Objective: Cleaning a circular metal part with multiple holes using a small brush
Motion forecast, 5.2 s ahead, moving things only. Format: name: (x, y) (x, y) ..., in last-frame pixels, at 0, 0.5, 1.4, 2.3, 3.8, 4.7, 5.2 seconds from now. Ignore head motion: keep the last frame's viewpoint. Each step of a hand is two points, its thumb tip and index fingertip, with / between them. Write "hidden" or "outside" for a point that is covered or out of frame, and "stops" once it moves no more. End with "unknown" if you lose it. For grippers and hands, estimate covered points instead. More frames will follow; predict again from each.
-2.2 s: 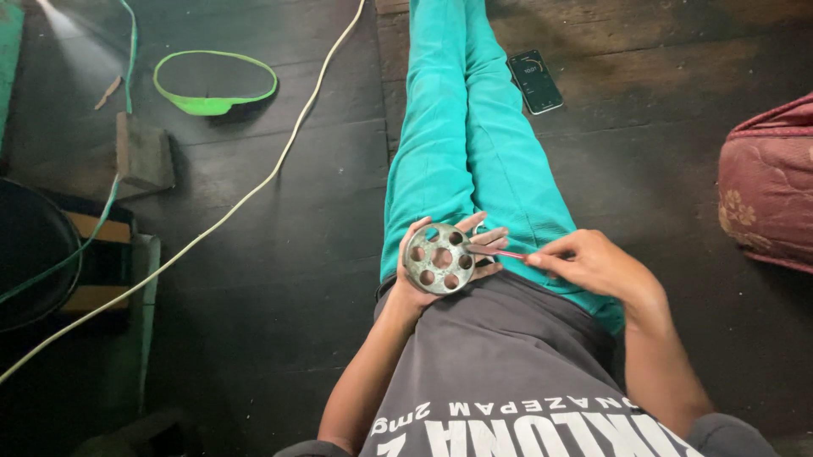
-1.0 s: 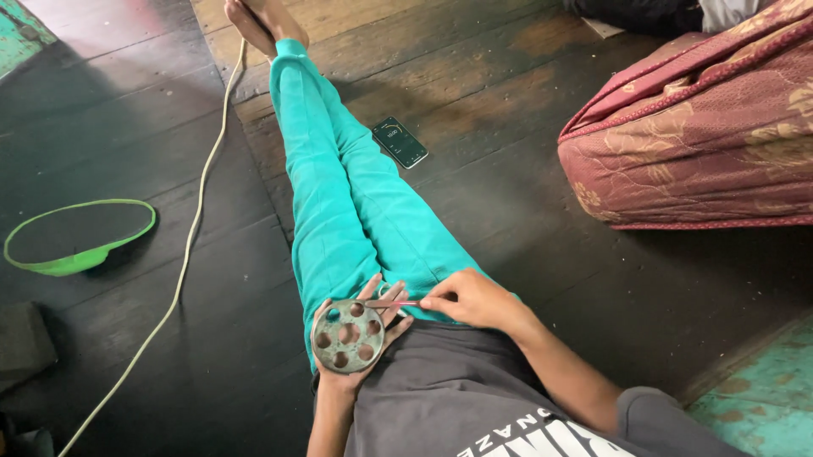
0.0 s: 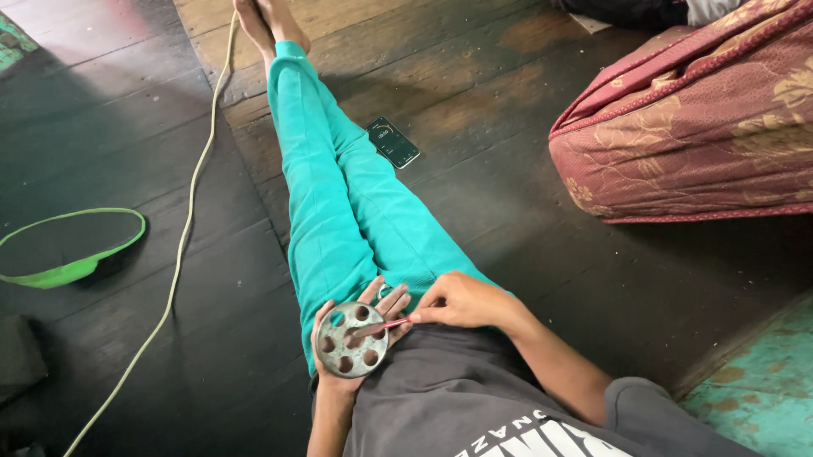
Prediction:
small red-handled brush: (390, 324) (402, 322) (405, 320) (402, 315) (405, 328) (404, 311) (408, 315)
right hand: (417, 318)/(416, 319) (431, 317)/(439, 319) (432, 313)/(452, 316) (431, 311)/(459, 315) (435, 325)/(435, 322) (432, 312)/(432, 317) (437, 313)/(436, 316)

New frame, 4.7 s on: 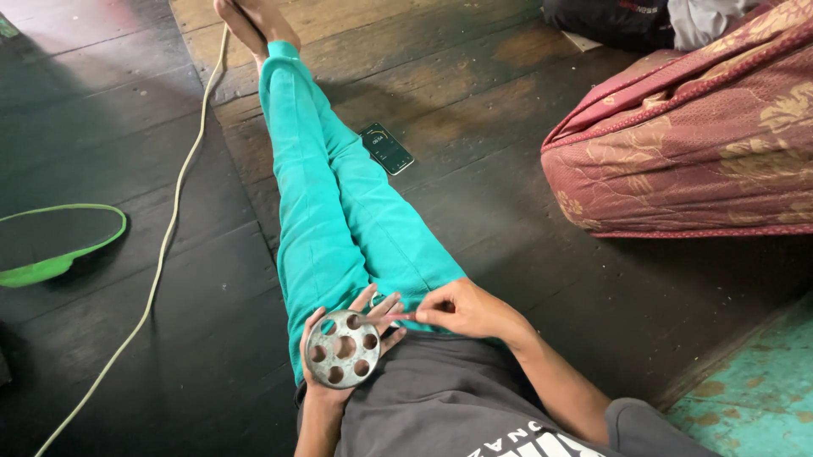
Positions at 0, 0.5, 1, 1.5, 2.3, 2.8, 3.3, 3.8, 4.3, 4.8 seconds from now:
small red-handled brush: (394, 317) (397, 321) (377, 333) (383, 337) (389, 332) (393, 329) (392, 328) (387, 326) (378, 327) (372, 326)
right hand: (423, 318)/(422, 324) (427, 320)/(425, 323) (418, 328)/(419, 329) (414, 335)/(423, 338) (419, 330)/(433, 334) (422, 326)/(436, 332) (423, 327)/(433, 331) (417, 325)/(429, 327) (410, 326)/(422, 324) (403, 328)/(406, 329)

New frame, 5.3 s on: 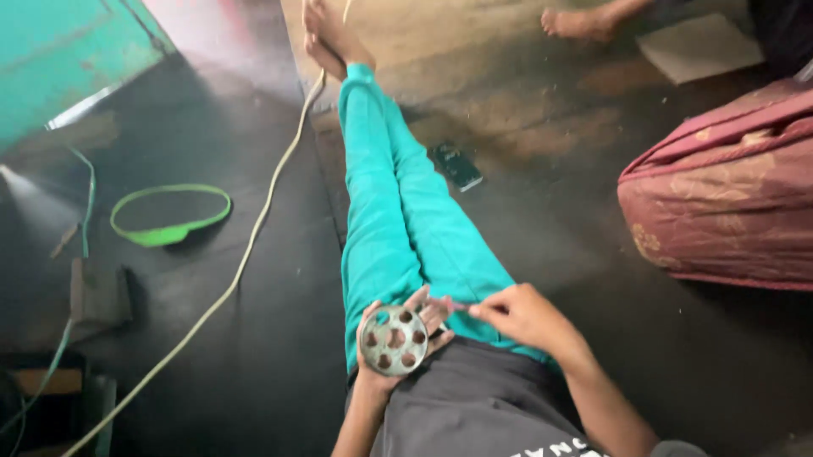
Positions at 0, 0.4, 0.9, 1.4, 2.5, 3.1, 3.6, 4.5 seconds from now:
small red-handled brush: (455, 306) (447, 312) (441, 312) (445, 323) (444, 315) (444, 322) (441, 328) (442, 321)
right hand: (483, 316)/(484, 322) (475, 321)/(474, 325) (467, 320)/(469, 333) (469, 328)/(467, 336) (474, 322)/(474, 330) (473, 325)/(476, 332) (472, 332)/(472, 338) (471, 325)/(473, 335)

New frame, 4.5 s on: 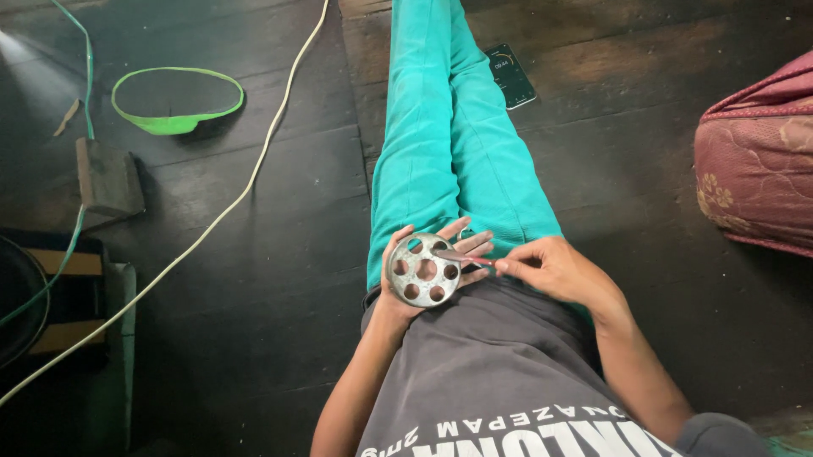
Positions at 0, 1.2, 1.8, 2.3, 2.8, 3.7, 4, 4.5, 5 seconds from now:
round metal part with holes: (423, 270) (423, 270) (422, 269) (423, 270) (422, 269) (448, 272) (464, 280) stops
small red-handled brush: (475, 260) (476, 274) (484, 262) (476, 273) (476, 266) (494, 249) (503, 250) (494, 277) (483, 278)
left hand: (410, 224)/(468, 216) (409, 225)/(467, 216) (409, 225)/(466, 215) (410, 224)/(468, 214) (408, 224)/(467, 215) (420, 218)/(501, 198) (458, 231)/(523, 246) (463, 230)/(524, 242) (475, 231)/(525, 243)
right hand: (506, 268)/(505, 279) (506, 278)/(507, 285) (507, 269)/(504, 276) (507, 277)/(507, 284) (508, 272)/(506, 278) (526, 265)/(525, 274) (535, 264)/(530, 262) (529, 281)/(530, 286) (517, 281)/(518, 286)

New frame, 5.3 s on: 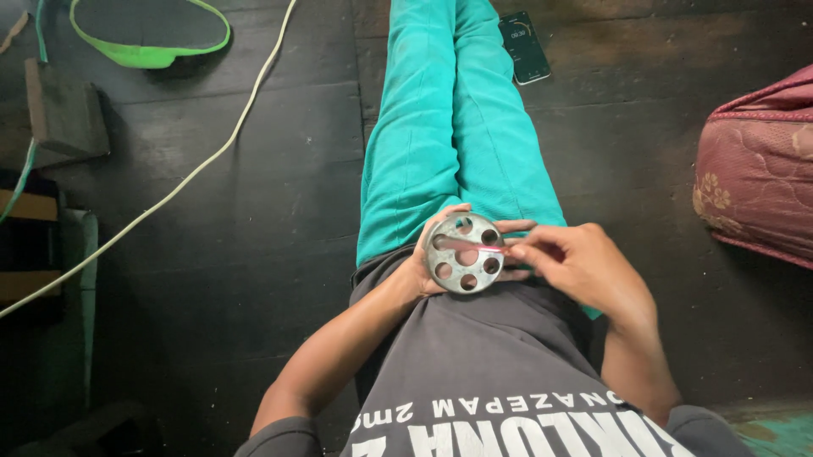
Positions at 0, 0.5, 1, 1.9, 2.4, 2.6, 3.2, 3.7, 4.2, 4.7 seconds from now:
small red-handled brush: (485, 248) (495, 247) (496, 248) (475, 256) (487, 244) (491, 244) (513, 229) (510, 256) (510, 254) (520, 240)
left hand: (465, 204)/(525, 223) (467, 202)/(528, 218) (470, 202)/(532, 220) (461, 203)/(524, 211) (468, 195)/(525, 205) (467, 192)/(527, 205) (471, 198)/(526, 211) (476, 200)/(533, 210) (475, 200)/(533, 210) (469, 198)/(524, 208)
right hand: (522, 257)/(520, 260) (533, 253)/(534, 257) (531, 255)/(541, 255) (500, 263)/(511, 259) (511, 254)/(521, 250) (522, 255)/(530, 253) (546, 247)/(554, 248) (535, 267)/(546, 265) (543, 263)/(553, 264) (550, 250)/(559, 253)

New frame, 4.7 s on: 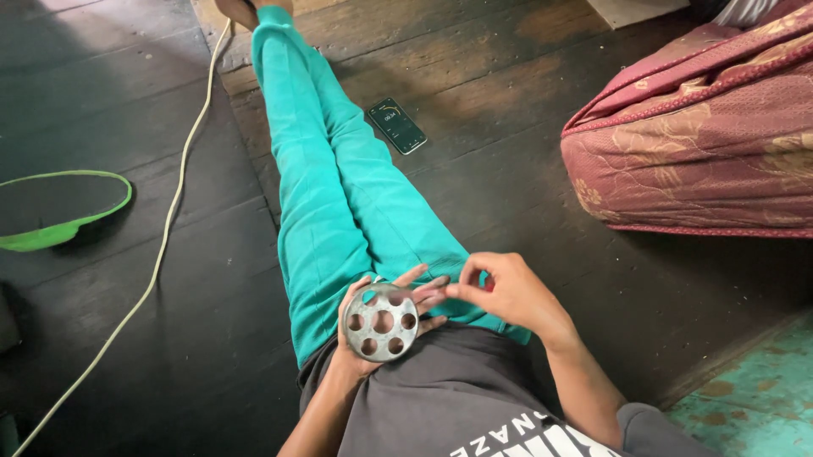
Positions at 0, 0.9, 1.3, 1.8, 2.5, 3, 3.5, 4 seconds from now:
small red-handled brush: (426, 293) (420, 298) (421, 311) (416, 317) (426, 306) (438, 304) (427, 300) (425, 318)
right hand: (453, 293)/(462, 292) (448, 295)/(462, 295) (448, 308)/(458, 307) (444, 314)/(452, 312) (457, 303)/(461, 304) (468, 302)/(478, 302) (457, 300)/(471, 302) (450, 313)/(462, 314)

